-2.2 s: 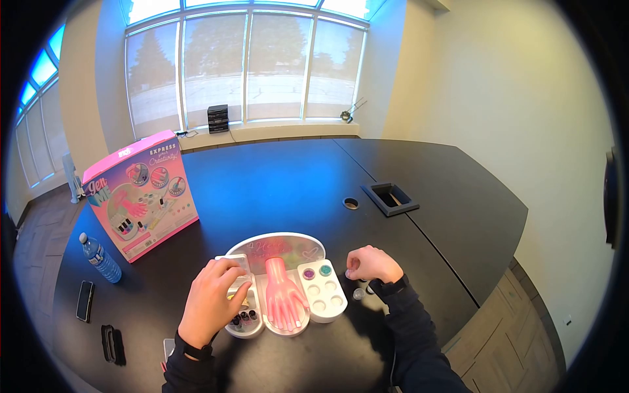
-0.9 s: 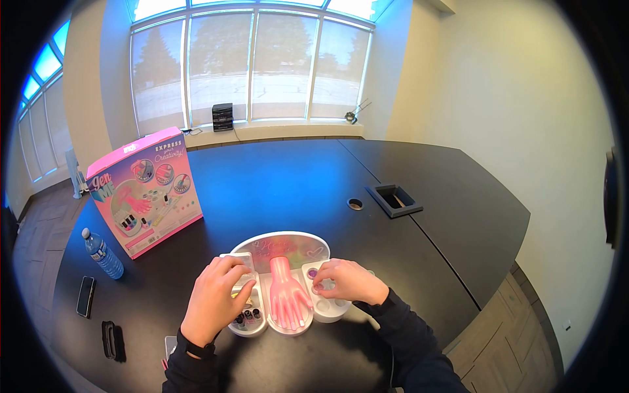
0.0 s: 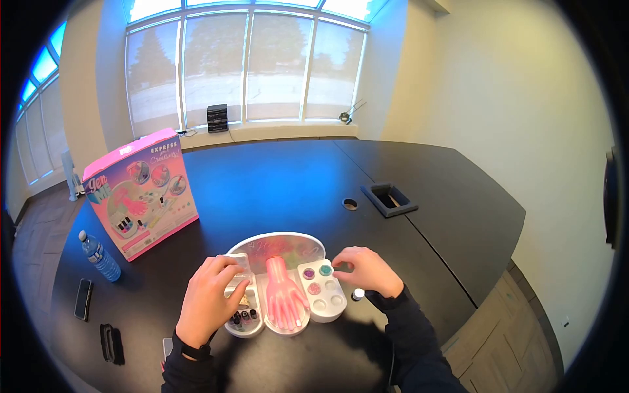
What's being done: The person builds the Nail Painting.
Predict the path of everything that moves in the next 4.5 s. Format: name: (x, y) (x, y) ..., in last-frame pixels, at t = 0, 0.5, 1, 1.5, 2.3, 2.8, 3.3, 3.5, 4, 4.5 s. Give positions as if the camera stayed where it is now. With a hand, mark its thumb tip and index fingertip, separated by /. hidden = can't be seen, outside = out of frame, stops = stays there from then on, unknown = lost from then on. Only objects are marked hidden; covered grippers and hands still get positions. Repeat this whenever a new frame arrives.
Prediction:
green glitter pot: hidden (368, 272) (367, 274) (344, 274) (332, 285) stops
silver glitter pot: (358, 294) (358, 294) (358, 294) (358, 294) (358, 294) (358, 294) (358, 294) (358, 293) (358, 293) (346, 284)
right hand: (333, 273)/(335, 265) (364, 273)/(365, 266) (366, 275)/(366, 268) (346, 276)/(346, 268) (333, 287)/(333, 281) (332, 288)/(332, 282) (354, 289)/(353, 280) (358, 292)/(357, 283) (359, 292)/(358, 286) (349, 285)/(345, 276)

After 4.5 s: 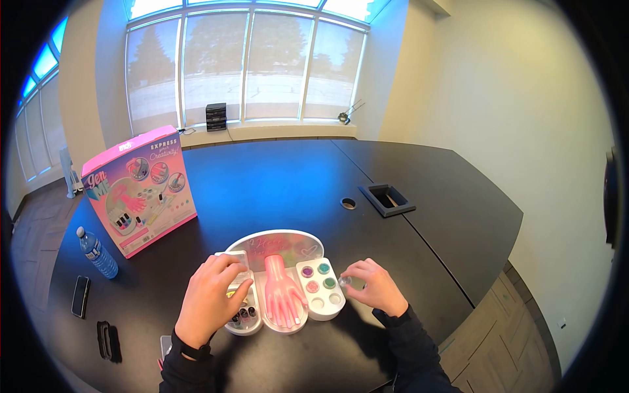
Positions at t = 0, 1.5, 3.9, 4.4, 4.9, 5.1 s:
silver glitter pot: (345, 282) (317, 302) stops
white glitter pot: (368, 286) (368, 286) (338, 293) stops
right hand: (348, 283)/(344, 274) (321, 306)/(318, 301) (339, 296)/(339, 288) (338, 301)/(337, 295) stops

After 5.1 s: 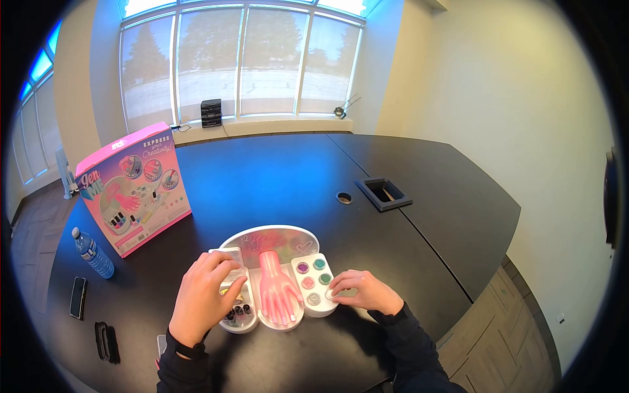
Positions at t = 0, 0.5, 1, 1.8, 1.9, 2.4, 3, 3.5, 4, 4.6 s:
left hand: (243, 277)/(235, 266) (240, 276)/(233, 266) (216, 273)/(210, 263) (230, 329)/(214, 299) (231, 329)/(215, 299) (229, 325)/(215, 298) (227, 322)/(214, 299) (228, 323)/(213, 302) stops
right hand: (334, 296)/(335, 292) (336, 297)/(337, 287) (337, 302)/(333, 274) (335, 302)/(330, 269) stops

